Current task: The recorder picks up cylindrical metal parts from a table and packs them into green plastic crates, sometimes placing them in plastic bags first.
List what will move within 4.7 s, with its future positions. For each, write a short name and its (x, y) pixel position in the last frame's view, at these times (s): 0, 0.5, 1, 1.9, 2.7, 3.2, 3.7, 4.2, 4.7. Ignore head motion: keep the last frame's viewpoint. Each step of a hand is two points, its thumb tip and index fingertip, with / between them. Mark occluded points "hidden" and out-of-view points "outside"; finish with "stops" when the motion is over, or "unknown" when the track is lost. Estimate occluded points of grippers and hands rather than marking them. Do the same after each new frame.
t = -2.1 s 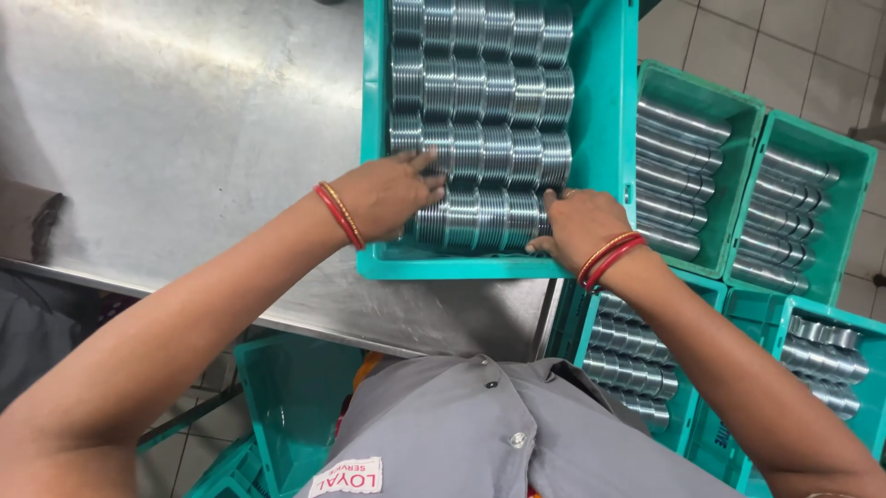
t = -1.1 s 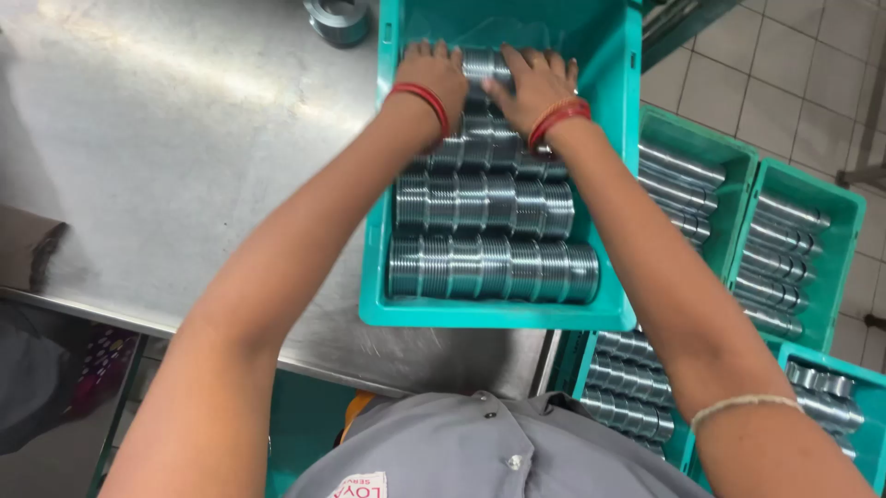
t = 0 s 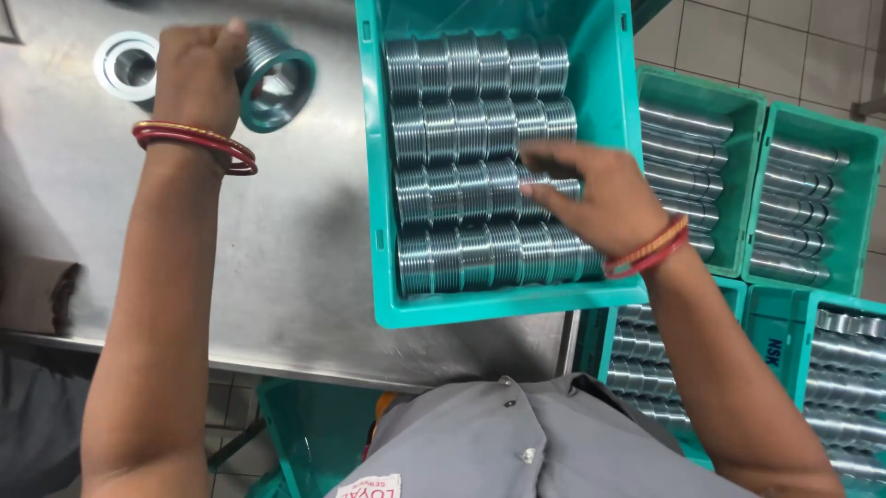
grooved metal cylinder: (273, 79) (591, 146) (590, 169) hidden (585, 182) stops
grooved metal cylinder: (134, 69) (134, 69) (134, 69) (134, 69) (146, 68) (259, 20) (594, 69) (585, 87) (589, 99)
left hand: (247, 27)/(256, 68) (557, 108)/(557, 105) (596, 200)/(591, 145) (575, 198)/(579, 177) (187, 88)/(129, 39) (278, 30)/outside (544, 80)/(606, 0) (580, 140)/(600, 54) (583, 140)/(592, 65)
right hand: (522, 194)/(522, 147) (583, 154)/(607, 90) (583, 178)/(598, 146) (610, 188)/(629, 165) (609, 182)/(600, 161) (557, 179)/(564, 141) (589, 102)/(595, 22) (566, 96)/(602, 64) (569, 107)/(602, 80)

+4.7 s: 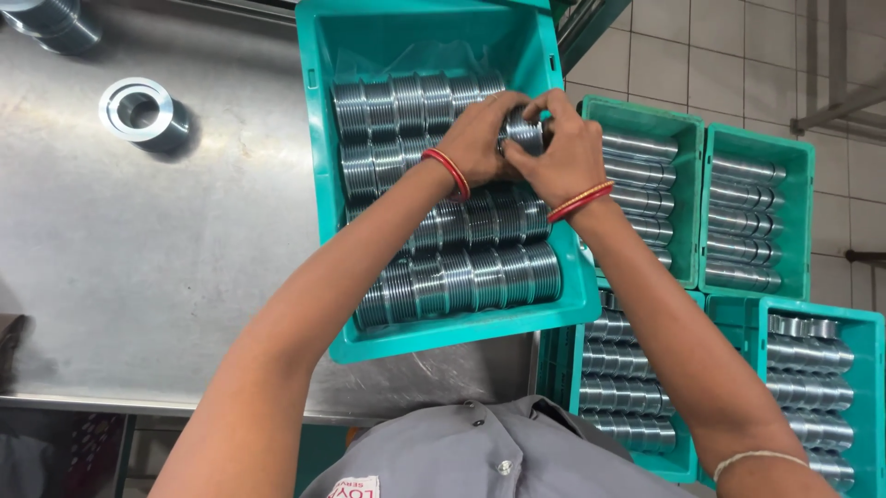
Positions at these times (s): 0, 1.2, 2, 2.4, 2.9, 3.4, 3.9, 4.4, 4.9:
grooved metal cylinder: (523, 134) (504, 153) (528, 154) stops
grooved metal cylinder: (145, 116) (128, 113) (437, 54) (498, 60) (502, 94) (524, 97) stops
grooved metal cylinder: (69, 30) (69, 30) (69, 30) (69, 30) (69, 30) (69, 30) (86, 21) (249, 44) (484, 28)
grooved metal cylinder: (39, 11) (39, 11) (39, 11) (39, 11) outside outside (57, 1) outside (411, 44)
left hand: (527, 170)/(528, 101) (188, 70)/(181, 74) (453, 28)/(453, 45) (464, 30)/(462, 29) (170, 31)/(174, 28) (75, 37)/outside (108, 38)/outside (225, 32)/outside (411, 61)/outside
right hand: (508, 142)/(534, 116) (523, 177)/(509, 128) (425, 109)/outside (500, 103)/(479, 29) (515, 123)/(496, 65) (524, 126)/(496, 68) (519, 116)/(503, 69) (301, 95)/outside (451, 46)/outside

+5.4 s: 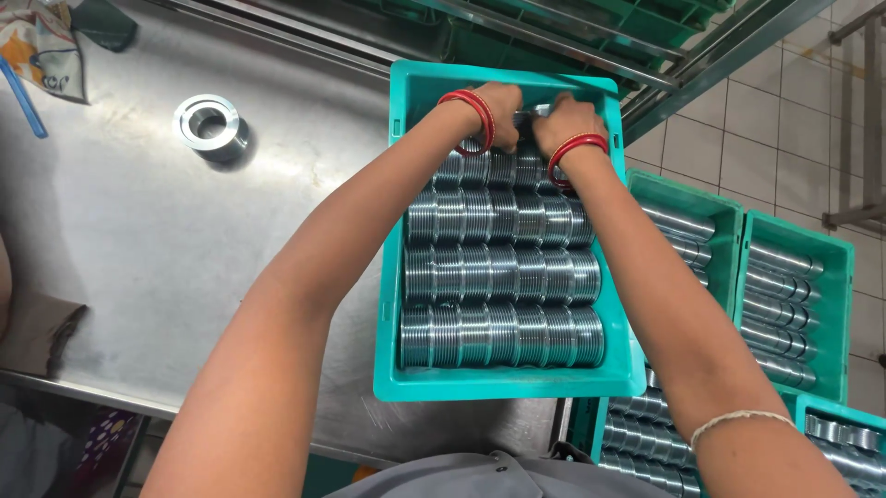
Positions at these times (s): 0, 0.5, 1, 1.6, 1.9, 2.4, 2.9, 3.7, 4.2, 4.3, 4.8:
teal plastic crate: (507, 235) (507, 235) (507, 235) (507, 235) (507, 235) (507, 235) (507, 235) (508, 245) (533, 354) (525, 358) (516, 354)
grooved metal cylinder: (512, 120) (495, 121) (492, 120) stops
grooved metal cylinder: (212, 129) (212, 129) (212, 129) (202, 130) (373, 51) (477, 114) (460, 121) (499, 311) outside stops
left hand: (511, 144)/(511, 112) (499, 137)/(514, 108) (495, 126)/(498, 123) (224, 121)/(213, 93) (395, 93)/(391, 20) (449, 127)/(452, 107) (446, 122)/(451, 113) (411, 327)/(387, 321) outside/(478, 489) outside (408, 332)/(397, 312)
right hand: (536, 119)/(563, 108) (542, 124)/(552, 113) (539, 121)/(547, 104) (563, 286)/(550, 247) (569, 285)/(565, 253) (573, 282)/(571, 251) (573, 283)/(573, 255) (517, 366)/(509, 363) (602, 472)/(610, 459) (628, 479)/(636, 463) (655, 403)/(650, 403)

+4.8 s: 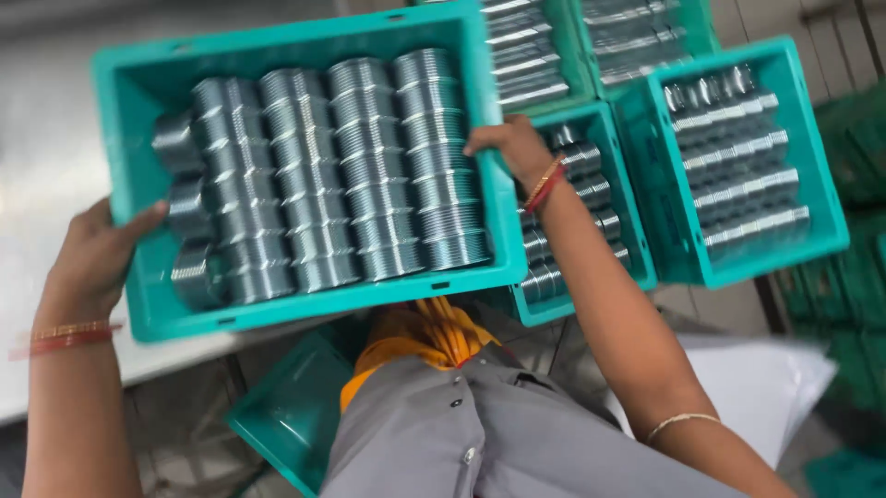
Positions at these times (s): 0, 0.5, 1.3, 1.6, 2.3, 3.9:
teal plastic crate: (307, 173) (329, 210) (589, 289) (589, 291) (604, 197) (579, 223)
left hand: (160, 205)/(162, 198) (200, 175)/(194, 184) (579, 203)/(543, 195) (589, 193)/(552, 187) (636, 67)/(605, 64) outside
right hand: (475, 146)/(476, 150) (525, 224)/(527, 225) (662, 380)/(663, 378) (641, 379)/(642, 376) (623, 303)/(626, 303) (448, 396)/(442, 379)

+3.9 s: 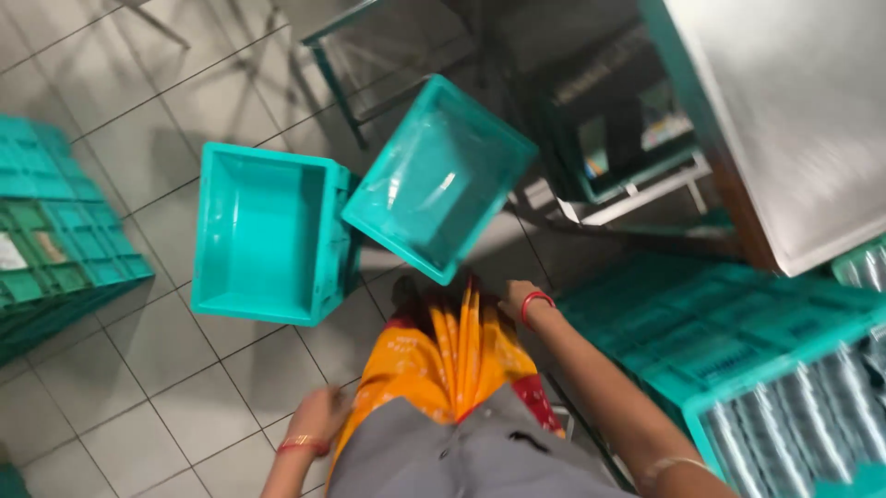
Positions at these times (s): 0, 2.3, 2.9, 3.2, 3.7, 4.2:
left hand: (353, 399)/(339, 400) outside (92, 369)/(95, 361) outside outside outside
right hand: (499, 304)/(509, 294) (244, 361)/(234, 345) (243, 267)/(250, 259) (173, 231)/(185, 222) (122, 42)/(140, 37) outside

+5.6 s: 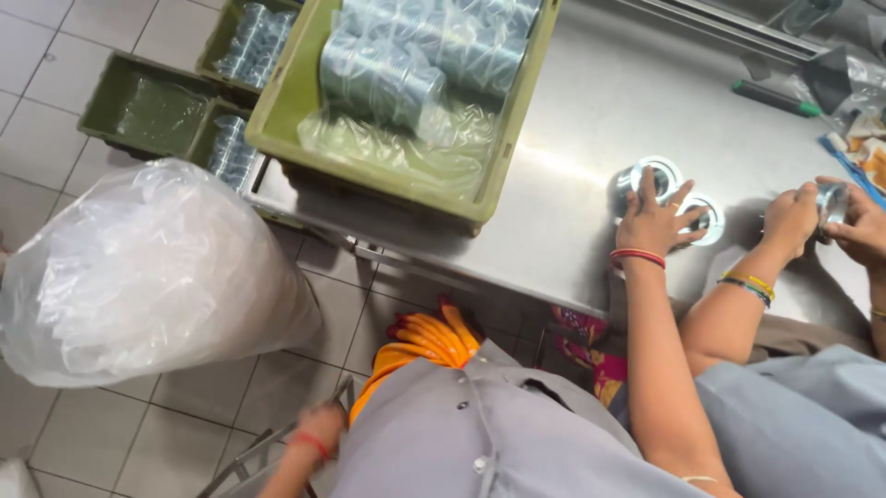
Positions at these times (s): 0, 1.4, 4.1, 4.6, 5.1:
grooved metal cylinder: (422, 102) (432, 79) (620, 169) (578, 150) (578, 150)
metal cylinder in clear plastic bag: (392, 87) (392, 87) hidden (404, 73) (418, 62)
right hand: (630, 194)/(644, 167) (450, 54)/(452, 36) (644, 157)/(656, 156) (385, 51)/(402, 80) (416, 50)/(418, 50)

